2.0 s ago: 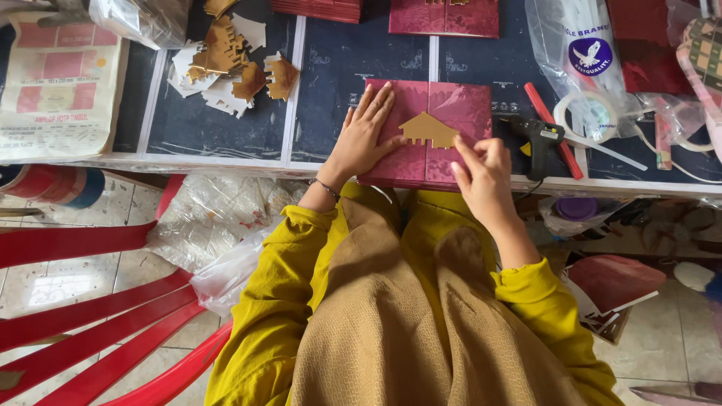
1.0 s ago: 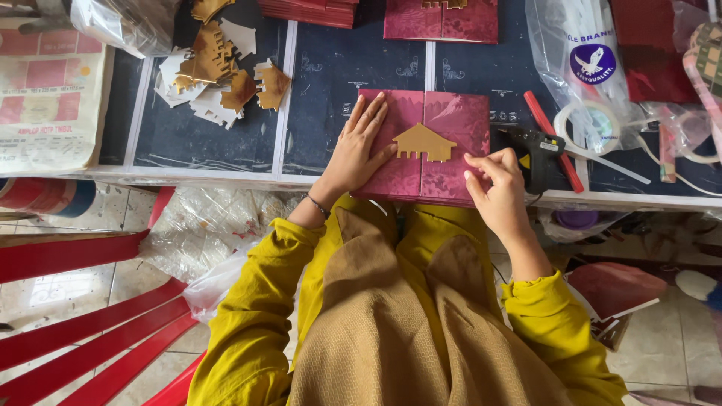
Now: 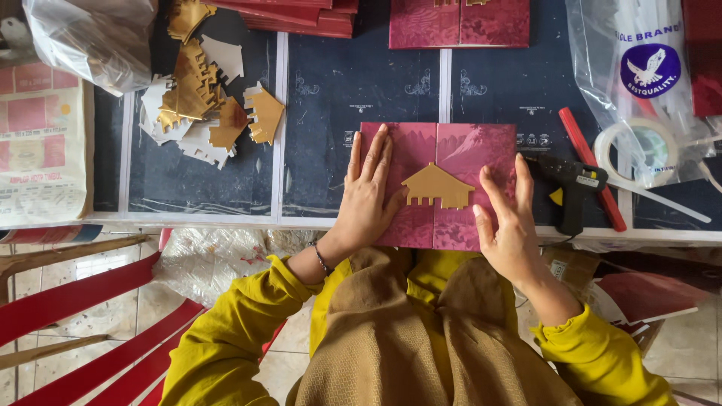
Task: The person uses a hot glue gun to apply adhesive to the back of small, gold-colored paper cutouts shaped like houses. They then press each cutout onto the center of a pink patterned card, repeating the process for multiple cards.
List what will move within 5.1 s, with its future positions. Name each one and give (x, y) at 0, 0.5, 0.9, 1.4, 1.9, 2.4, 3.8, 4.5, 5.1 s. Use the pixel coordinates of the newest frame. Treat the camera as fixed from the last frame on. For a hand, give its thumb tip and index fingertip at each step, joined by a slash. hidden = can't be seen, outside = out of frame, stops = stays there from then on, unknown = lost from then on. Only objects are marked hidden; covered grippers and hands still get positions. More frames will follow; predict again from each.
black hot glue gun: (573, 183) (573, 183) (573, 183) (573, 183) (573, 183) (573, 183) (599, 235) (495, 228) (496, 225)
pink patterned card with gold house: (435, 185) (435, 185) (437, 187) (502, 75) (431, 70) stops
gold house cutout with white back: (264, 114) (264, 114) (264, 114) (264, 114) (264, 114) (264, 114) (326, 132) (425, 218) (417, 213)
left hand: (409, 187)/(392, 136) (409, 186)/(391, 139) (383, 177)/(382, 138) (348, 167)/(353, 137) (348, 166)/(355, 139) (366, 177)/(356, 145) (311, 150)/(317, 150) (418, 232)/(420, 217) (407, 225)/(409, 213)
right hand: (479, 205)/(483, 170) (478, 205)/(492, 170) (501, 220)/(519, 193) (592, 123)/(588, 129) (522, 170)/(525, 151) (484, 222)/(507, 205) (560, 255)/(557, 248) (480, 235)/(482, 253) (486, 234)/(490, 259)

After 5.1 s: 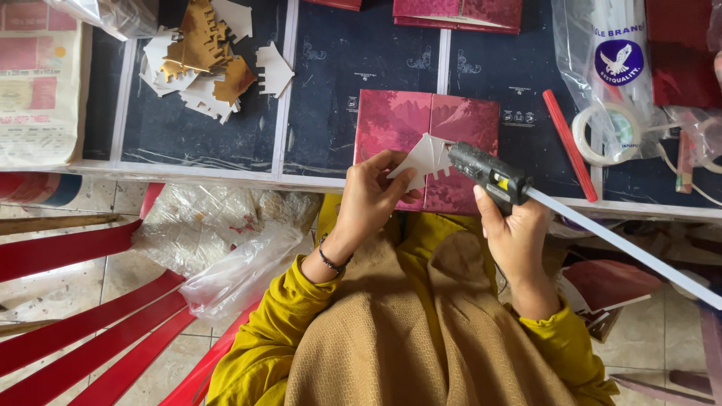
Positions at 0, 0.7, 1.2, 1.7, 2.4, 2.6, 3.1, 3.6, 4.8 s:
black hot glue gun: (491, 177) (494, 193) (557, 147) (549, 146) stops
gold house cutout with white back: (422, 161) (419, 155) (380, 137) (439, 158) (432, 143) (430, 146) stops
left hand: (413, 172)/(414, 162) (406, 169)/(406, 162) (372, 158)/(361, 167) (440, 183)/(437, 189) (390, 140)/(389, 136) (406, 153)/(397, 139) (406, 161)/(401, 144) (406, 163)/(402, 142) (420, 191)/(420, 142)
right hand: (482, 185)/(484, 209) (486, 203)/(487, 217) (562, 155)/(551, 165) (436, 202)/(448, 189) (454, 153)/(459, 136) (451, 155)/(455, 140) (448, 160)/(454, 143) (445, 160)/(448, 142) (465, 173)/(467, 150)

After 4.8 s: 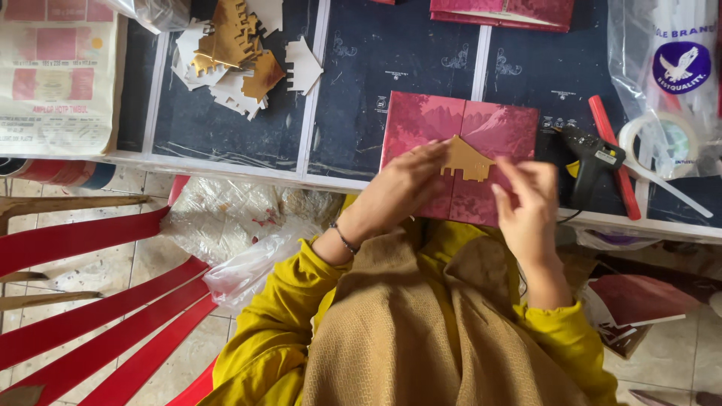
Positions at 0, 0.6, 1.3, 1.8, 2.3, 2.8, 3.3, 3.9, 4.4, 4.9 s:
black hot glue gun: (591, 157) (591, 157) (591, 157) (587, 152) (588, 208) (512, 197) (508, 215) (521, 211) (524, 216) (586, 169)
pink patterned card: (458, 159) (464, 160) (512, 22) stops
gold house cutout with white back: (302, 65) (302, 65) (309, 75) (326, 98) (437, 143) (450, 173) (445, 164) (445, 166) (437, 164) (378, 144)
left hand: (448, 202)/(450, 152) (392, 140)/(402, 125) (323, 70)/(294, 39) (311, 87)/(307, 79) (417, 159)/(413, 150) (438, 191)/(435, 177) (426, 182)/(425, 170) (425, 185)/(424, 174) (419, 181)/(417, 172) (394, 175)/(380, 168)
right hand: (497, 185)/(500, 161) (534, 202)/(533, 192) (591, 128)/(593, 119) (567, 173)/(589, 175) (553, 231)/(554, 208) (501, 209)/(499, 224) (502, 219)/(504, 240) (512, 216)/(514, 231) (530, 221)/(526, 236) (581, 182)/(587, 186)

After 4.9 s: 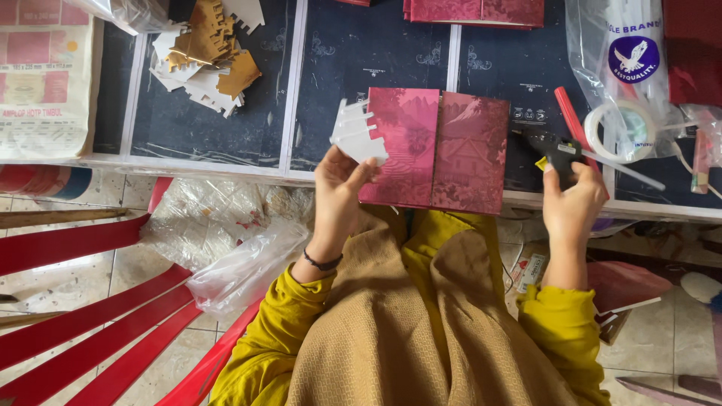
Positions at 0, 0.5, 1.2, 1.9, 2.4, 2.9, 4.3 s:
gold house cutout with white back: (358, 132) (437, 156) (438, 147) (434, 146) (431, 147) (431, 147) (441, 146)
left hand: (374, 162)/(360, 156) (452, 194)/(450, 183) (395, 149)/(399, 141) (411, 157)/(404, 141) (411, 158)/(404, 143) (409, 159)/(404, 144) (445, 213)/(433, 143)
right hand: (553, 165)/(558, 170) (454, 187)/(454, 182) (460, 154)/(462, 141) (456, 157)/(459, 138) (449, 154)/(449, 147) (449, 155)/(448, 149) (454, 166)/(442, 154)

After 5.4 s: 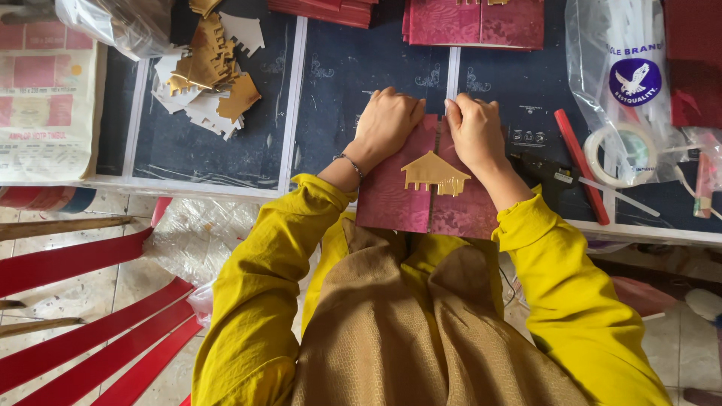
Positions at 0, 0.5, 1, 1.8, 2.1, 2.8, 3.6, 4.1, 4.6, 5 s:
black hot glue gun: (553, 177) (553, 177) (553, 177) (553, 177) (553, 177) (553, 177) (549, 174) (551, 176) (564, 171) (584, 199)
pink patterned card: (431, 175) (431, 178) (431, 177) (434, 180) (459, 154) (478, 25) stops
gold house cutout with white back: (434, 174) (434, 178) (434, 175) (436, 180) (457, 150) hidden hidden hidden hidden hidden
gold house cutout with white back: hidden hidden hidden hidden hidden hidden hidden hidden (307, 100) (287, 84)
bunch of gold and white house cutouts: (208, 77) (208, 77) (208, 77) (208, 77) (208, 77) (208, 77) (292, 133) (296, 139) stops
left hand: (425, 103)/(410, 123) (427, 105)/(413, 120) (428, 108)/(413, 105) (403, 167)/(399, 127) (351, 145)/(364, 118) (314, 117)/(315, 97) (316, 135)/(291, 102) (331, 136)/(330, 112) (304, 108)/(314, 99) (292, 86)/(297, 79)
right hand: (445, 104)/(456, 118) (445, 104)/(453, 118) (444, 111)/(456, 121) (496, 206)/(506, 196) (525, 188)/(522, 181) (558, 156)/(558, 144) (542, 203)/(559, 196) (543, 198)/(557, 196) (549, 199)/(550, 194) (562, 226)/(556, 219)

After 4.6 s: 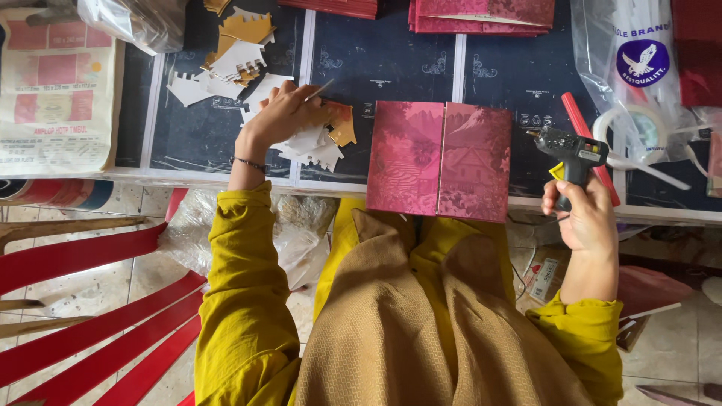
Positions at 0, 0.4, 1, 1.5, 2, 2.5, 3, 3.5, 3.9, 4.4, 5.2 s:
black hot glue gun: (573, 153) (595, 176) (529, 190) (499, 173) (507, 172) (509, 178) (541, 185) (565, 156) stops
gold house cutout with white back: (317, 91) (297, 76) (440, 145) (440, 159) (437, 153) (439, 150) (420, 142) (395, 137) (449, 151) (470, 136) (444, 153)
left hand: (314, 98)/(323, 91) (302, 77)/(307, 72) (439, 163)/(432, 151) (445, 174)/(442, 162) (439, 170)/(435, 159) (436, 165)/(433, 158) (424, 157)/(419, 150) (393, 157)/(395, 164) (456, 178)/(450, 189) (448, 223)/(448, 212) (418, 160)/(409, 150)
right hand: (559, 183)/(560, 178) (573, 206)/(567, 199) (513, 202)/(511, 203) (487, 181)/(488, 199) (494, 184)/(497, 208) (500, 188)/(503, 207) (527, 192)/(520, 202) (557, 178)/(569, 170) (461, 187)/(464, 183) (487, 154)/(496, 140) (462, 162)/(466, 148)

